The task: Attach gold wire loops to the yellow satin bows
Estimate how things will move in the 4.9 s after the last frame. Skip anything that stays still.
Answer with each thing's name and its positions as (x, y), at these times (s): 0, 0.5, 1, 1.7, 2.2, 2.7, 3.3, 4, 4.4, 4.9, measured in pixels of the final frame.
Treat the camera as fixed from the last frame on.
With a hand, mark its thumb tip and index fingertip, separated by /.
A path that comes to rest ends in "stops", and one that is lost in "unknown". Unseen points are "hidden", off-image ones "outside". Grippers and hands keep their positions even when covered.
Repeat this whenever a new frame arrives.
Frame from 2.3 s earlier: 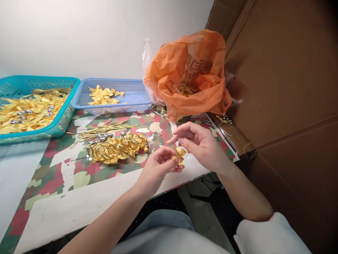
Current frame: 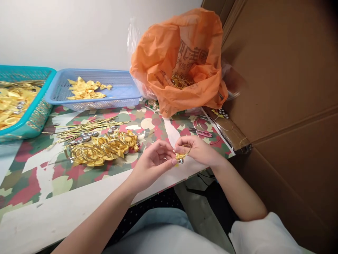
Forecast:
yellow satin bow with bell and gold loop: (181, 157) (176, 156) (180, 158) (175, 153) (172, 151) (171, 150) (172, 150) (172, 150) (172, 150) (174, 153)
pink-handled thread snips: (202, 133) (202, 133) (202, 133) (204, 128) (182, 154) (179, 154) (180, 155) (180, 156) (188, 152) (184, 145)
left hand: (178, 160)/(174, 155) (175, 157)/(172, 156) (176, 162)/(182, 159) (174, 159)/(177, 153) (170, 157)/(174, 151) (170, 156)/(174, 150) (170, 156)/(174, 151) (169, 157)/(173, 152) (170, 157)/(166, 137) (175, 158)/(174, 154)
right hand: (173, 149)/(178, 153) (173, 150)/(176, 156) (174, 145)/(172, 147) (203, 131)/(201, 128) (185, 158)/(186, 148) (182, 157)/(182, 150) (182, 157)/(184, 152) (182, 157)/(184, 154) (187, 156)/(187, 155) (171, 145)/(172, 147)

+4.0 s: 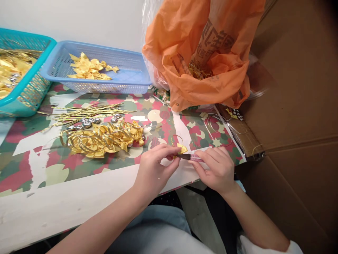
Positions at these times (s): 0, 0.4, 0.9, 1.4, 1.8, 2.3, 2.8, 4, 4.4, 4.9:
yellow satin bow with bell and gold loop: (181, 150) (182, 149) (185, 154) (185, 164) (183, 160) (185, 158) stops
pink-handled thread snips: (191, 157) (202, 154) (200, 148) (196, 149) (195, 145) (202, 132) (210, 151) (200, 160) (204, 161) (203, 161)
left hand: (178, 156)/(183, 152) (178, 157)/(177, 134) (185, 160)/(185, 155) (183, 156)/(183, 154) (184, 158)/(182, 158) (189, 163)/(187, 152) (187, 158)/(188, 152) (189, 162)/(189, 150) stops
right hand: (192, 158)/(195, 155) (198, 158)/(198, 156) (183, 145)/(183, 146) (176, 149)/(178, 148) (175, 146)/(178, 151) (189, 152)/(189, 133) (210, 156)/(203, 157) (197, 161)/(198, 162) (200, 161)/(202, 163) (198, 161)/(200, 162)

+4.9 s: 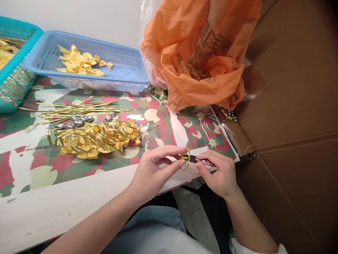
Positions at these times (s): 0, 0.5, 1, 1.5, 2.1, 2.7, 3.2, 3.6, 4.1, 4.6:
left hand: (186, 162)/(188, 151) (184, 162)/(189, 151) (185, 162)/(188, 150) (185, 162)/(187, 150) (185, 162)/(189, 151) (184, 162)/(188, 156) (185, 163)/(185, 156) (185, 163)/(184, 155) (185, 163)/(184, 155) (185, 164)/(183, 158)

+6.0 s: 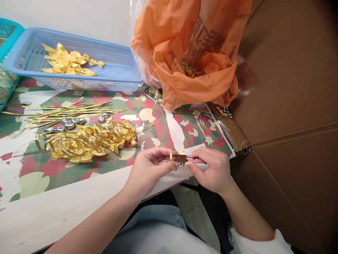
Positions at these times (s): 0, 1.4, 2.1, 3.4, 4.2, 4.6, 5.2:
yellow satin bow with bell and gold loop: (175, 159) (176, 150) (178, 150) (174, 147) (180, 163) (178, 154) (177, 154)
pink-handled thread snips: (188, 159) hidden (200, 137) stops
left hand: (182, 162)/(177, 155) (173, 151)/(166, 151) (169, 159)/(172, 161) (171, 155)/(165, 156) (172, 148)/(168, 170) (170, 156)/(169, 168) (171, 158)/(175, 162)
right hand: (186, 161)/(190, 163) (179, 142)/(177, 141) (183, 154)/(187, 157) (175, 158)/(173, 160) (181, 154)/(180, 158) (183, 159)/(187, 158) (181, 154)/(180, 159)

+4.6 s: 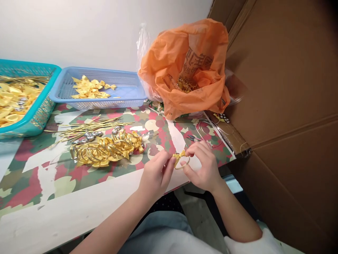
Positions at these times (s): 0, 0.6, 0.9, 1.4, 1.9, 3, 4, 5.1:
yellow satin bow with bell and gold loop: (180, 157) (179, 157) (170, 151) (139, 141) (146, 149) (158, 179) hidden (152, 136)
yellow satin bow: hidden hidden hidden hidden hidden hidden (187, 97) (173, 127)
curved strand of gold wire: hidden hidden hidden hidden hidden (188, 81) (179, 80) (162, 100)
left hand: (173, 158)/(172, 169) (174, 161)/(177, 164) (169, 158)/(166, 164) (137, 145)/(127, 162) (143, 151)/(135, 147) (162, 169)/(173, 156) (182, 113)/(174, 92) (171, 133)/(165, 112)
right hand: (183, 161)/(187, 160) (182, 157)/(182, 162) (173, 148)/(177, 155) (145, 141)/(155, 149) (154, 144)/(159, 148) (188, 84)/(189, 83) (185, 77)/(191, 79) (166, 103)/(174, 104)

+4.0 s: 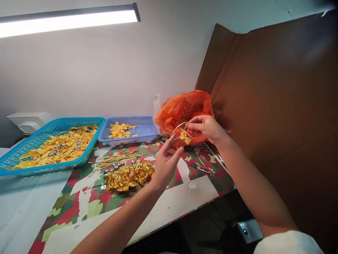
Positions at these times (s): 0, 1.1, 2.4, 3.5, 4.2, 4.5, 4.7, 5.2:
yellow satin bow with bell and gold loop: hidden (165, 162) (179, 187) (183, 188) (185, 182) (181, 178) (178, 176) (179, 182)
yellow satin bow: (185, 136) (177, 156) (186, 194) (183, 179) (180, 176) (182, 175) (182, 177) hidden
curved strand of gold wire: (181, 125) (171, 140) (200, 154) (202, 156) (202, 156) hidden hidden hidden
left hand: (183, 146)/(178, 133) (177, 160)/(173, 147) (182, 175)/(181, 168) (187, 182)/(187, 170) (185, 179)/(185, 169) (182, 173)/(183, 172) (179, 171)/(180, 172) (180, 174)/(179, 174)
right hand: (183, 126)/(188, 126) (173, 144)/(178, 142) (202, 155)/(201, 153) (187, 175)/(189, 177) (189, 175)/(190, 179) (184, 172)/(184, 175) (178, 177)/(175, 178) (187, 122)/(186, 121)

